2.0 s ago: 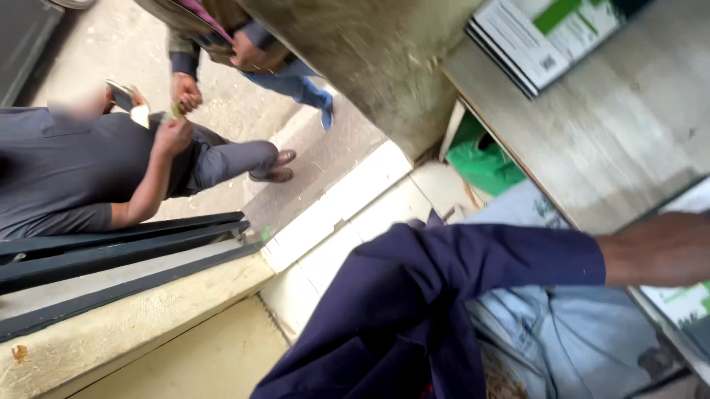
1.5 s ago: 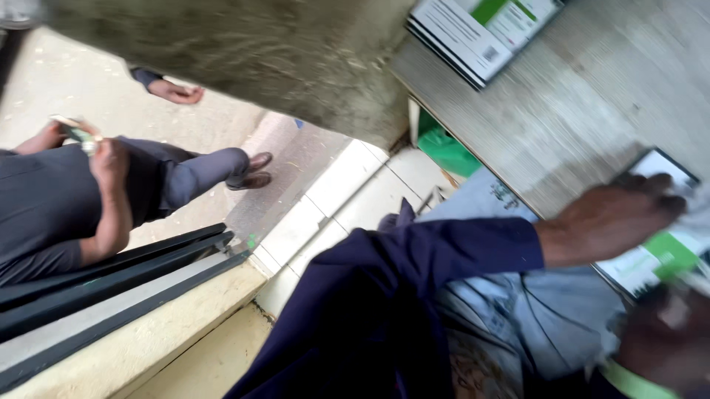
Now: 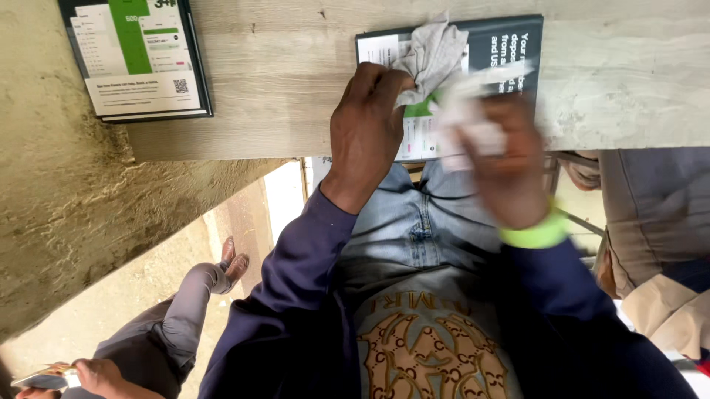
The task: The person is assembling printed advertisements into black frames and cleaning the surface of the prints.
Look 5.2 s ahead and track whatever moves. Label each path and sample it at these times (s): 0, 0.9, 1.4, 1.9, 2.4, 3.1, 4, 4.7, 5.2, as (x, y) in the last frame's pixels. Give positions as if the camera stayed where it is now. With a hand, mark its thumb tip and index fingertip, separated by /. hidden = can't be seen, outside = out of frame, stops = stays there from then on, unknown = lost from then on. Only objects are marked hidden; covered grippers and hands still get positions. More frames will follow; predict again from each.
grey cloth: (430, 58) (409, 69) (403, 78) (405, 27) (410, 33) (411, 64) (429, 59) (300, 206) (249, 41)
white cloth: (472, 116) (457, 28) (528, 47) (477, 135) (481, 146) (474, 66) (518, 118) (356, 221) (316, 74)
black cover with printed advertisement: (449, 89) (434, 78) (440, 92) (445, 100) (442, 96) (434, 83) (450, 98) (431, 129) (412, 120)
left hand: (384, 113)/(406, 83) (377, 124)/(393, 103) (371, 135)/(390, 113) (376, 74)/(387, 66) (371, 91)/(390, 68) (390, 103)/(403, 92) (391, 102)/(411, 90) (317, 238)/(304, 228) (304, 93)/(264, 65)
right hand: (482, 126)/(495, 114) (453, 23)/(463, 16) (514, 47)/(530, 42) (442, 149)/(451, 140) (451, 152)/(460, 143) (462, 55)/(480, 47) (471, 141)/(477, 154) (480, 249)/(462, 226) (415, 181)/(427, 138)

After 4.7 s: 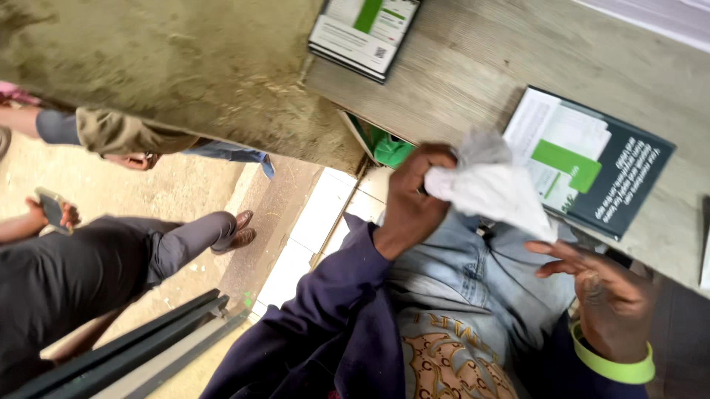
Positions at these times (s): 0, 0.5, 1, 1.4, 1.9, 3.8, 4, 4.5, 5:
grey cloth: (479, 150) (455, 49) (463, 46) hidden hidden (469, 31) (460, 36) (510, 24) (510, 24)
white cloth: (494, 194) (484, 98) (494, 91) (489, 109) (501, 51) (508, 76) (505, 69) (512, 66) (512, 66)
black cover with printed advertisement: (585, 162) (557, 158) (635, 150) outside outside outside stops
left hand: (447, 195)/(459, 173) (472, 104)/(458, 71) (473, 87)/(463, 64) (470, 106)/(462, 85) (471, 114)/(459, 99) unknown
right hand: (574, 276)/(562, 254) (529, 206)/(561, 177) (626, 250)/(623, 238) (549, 35)/(544, 42) outside (431, 102)/(443, 67) (430, 102)/(441, 67) (445, 113)/(455, 68) (690, 273)/(693, 274)

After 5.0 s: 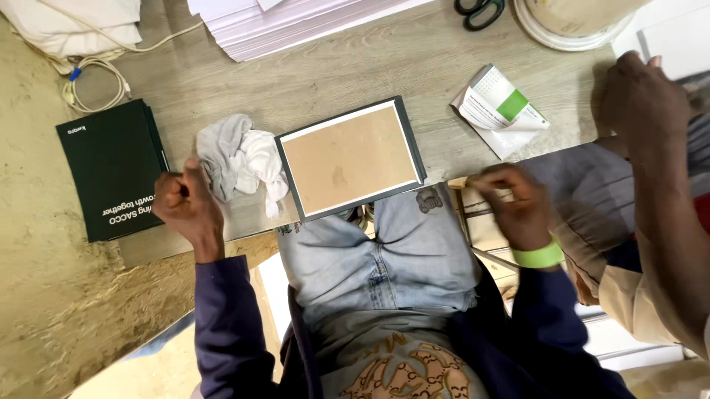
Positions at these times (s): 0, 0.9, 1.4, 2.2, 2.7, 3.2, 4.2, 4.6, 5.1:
printed advertisement sheet: (500, 111) (493, 112) (486, 195) (422, 225) (398, 228) (405, 206) (371, 203) (370, 195) (359, 171)
left hand: (199, 159)/(205, 189) (265, 178)/(267, 181) (403, 207)/(399, 188) (382, 222)/(388, 230) (362, 215)/(369, 214) (323, 220)/(313, 215) (271, 215)/(269, 217) (299, 206)/(285, 183) (287, 161)/(278, 139)
right hand: (475, 182)/(476, 182) (522, 134)/(520, 118) (510, 167)/(504, 143) (466, 166)/(439, 156) (391, 212)/(396, 209) (448, 216)/(452, 203) (427, 165)/(428, 161) (416, 158)/(415, 137) (399, 126)/(394, 108)

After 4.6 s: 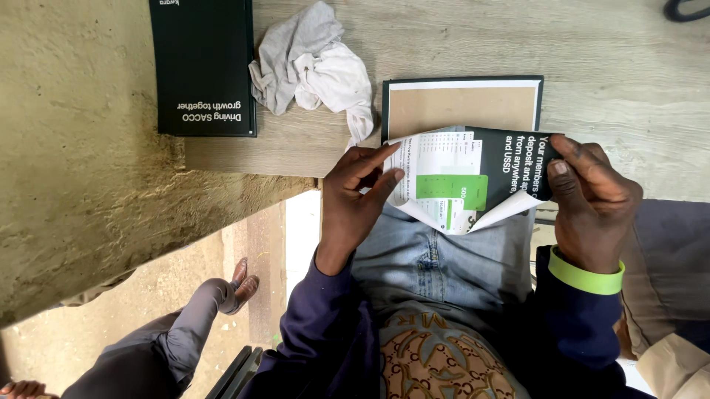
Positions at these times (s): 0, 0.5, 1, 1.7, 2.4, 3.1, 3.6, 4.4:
printed advertisement sheet: (466, 180) (470, 107) (466, 97) (461, 117) (455, 111) (459, 104) (454, 115) (449, 141)
left hand: (399, 171)/(395, 142) (398, 114)/(396, 86) (396, 116)/(394, 90) (391, 119)/(389, 86) (386, 121)/(393, 86) (387, 123)/(394, 90) (392, 123)/(395, 92) (392, 123)/(393, 96)
right hand: (555, 163)/(564, 138) (541, 115)/(542, 91) (539, 112)/(535, 84) (545, 130)/(541, 105) (549, 126)/(534, 94) (530, 116)/(543, 81) (478, 166)/(463, 161) (479, 146)/(454, 120)

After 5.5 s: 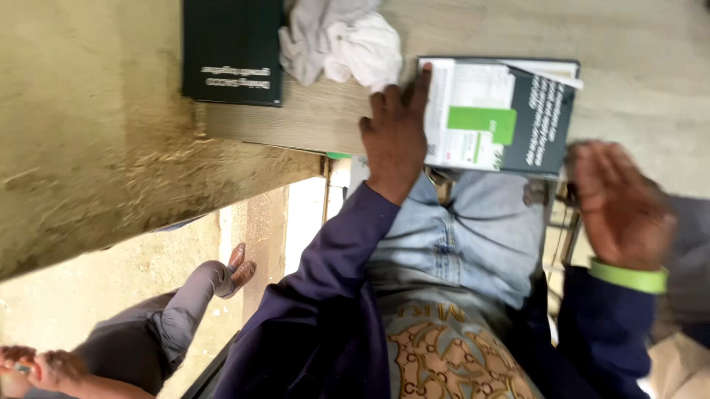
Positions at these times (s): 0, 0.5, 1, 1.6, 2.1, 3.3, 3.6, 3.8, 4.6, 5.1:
grey cloth: (311, 28) (311, 28) (311, 28) (372, 44) (494, 72) (490, 94) (488, 94) (481, 106) (536, 124) (518, 123)
white cloth: (363, 50) (356, 42) outside (529, 37) (530, 96) (532, 89) (496, 56) (440, 70) (536, 80) (413, 69)
printed advertisement sheet: (499, 117) (478, 115) (477, 121) (492, 123) (492, 123) (504, 112) (494, 115) (491, 115) (493, 115) (480, 111)
left hand: (403, 116)/(423, 65) (430, 99)/(426, 90) (427, 86)/(432, 81) (331, 54)/(332, 40) (493, 109)/(505, 76) (452, 105)/(447, 109) (448, 115)/(460, 103) (465, 135)/(474, 118) (473, 146)/(492, 139) (484, 137)/(499, 115)
right hand: (633, 181)/(612, 150) (370, 67)/(371, 21) outside (548, 15)/outside (511, 100)/(506, 30) (530, 107)/(529, 100) (531, 81)/(513, 65) (465, 65)/(467, 69) (570, 65)/(565, 68) (423, 56)/(424, 57)

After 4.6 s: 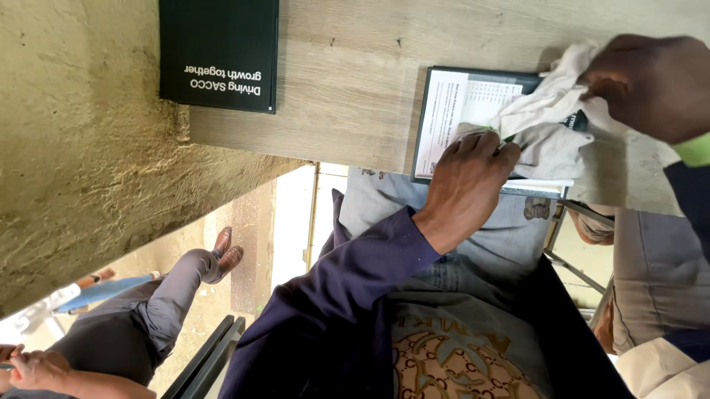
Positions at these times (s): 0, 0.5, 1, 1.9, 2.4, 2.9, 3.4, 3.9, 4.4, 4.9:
grey cloth: (551, 152) (531, 149) (546, 147) (556, 108) (553, 110) (556, 105) (533, 115) (542, 116) (525, 113) (544, 93)
white cloth: (549, 94) (419, 77) (570, 98) (532, 172) (538, 174) (544, 176) (406, 123) (555, 205) (554, 156) (513, 159)
left hand: (481, 168)/(502, 162) (494, 158)/(511, 136) (484, 129)/(496, 130) (489, 85)/(502, 83) (486, 85)/(504, 83) (480, 86)/(515, 72) (496, 83)/(505, 84) (489, 80)/(512, 83) (501, 88)/(509, 77) (503, 83)/(510, 83)
right hand: (587, 82)/(582, 86) (431, 64)/(432, 66) (591, 139)/(578, 134) (566, 196)/(553, 189) (427, 184)/(430, 198) (555, 203)/(545, 205) (429, 187)/(437, 201) (566, 223)/(577, 240) (566, 184)/(567, 173) (496, 187)/(504, 197)

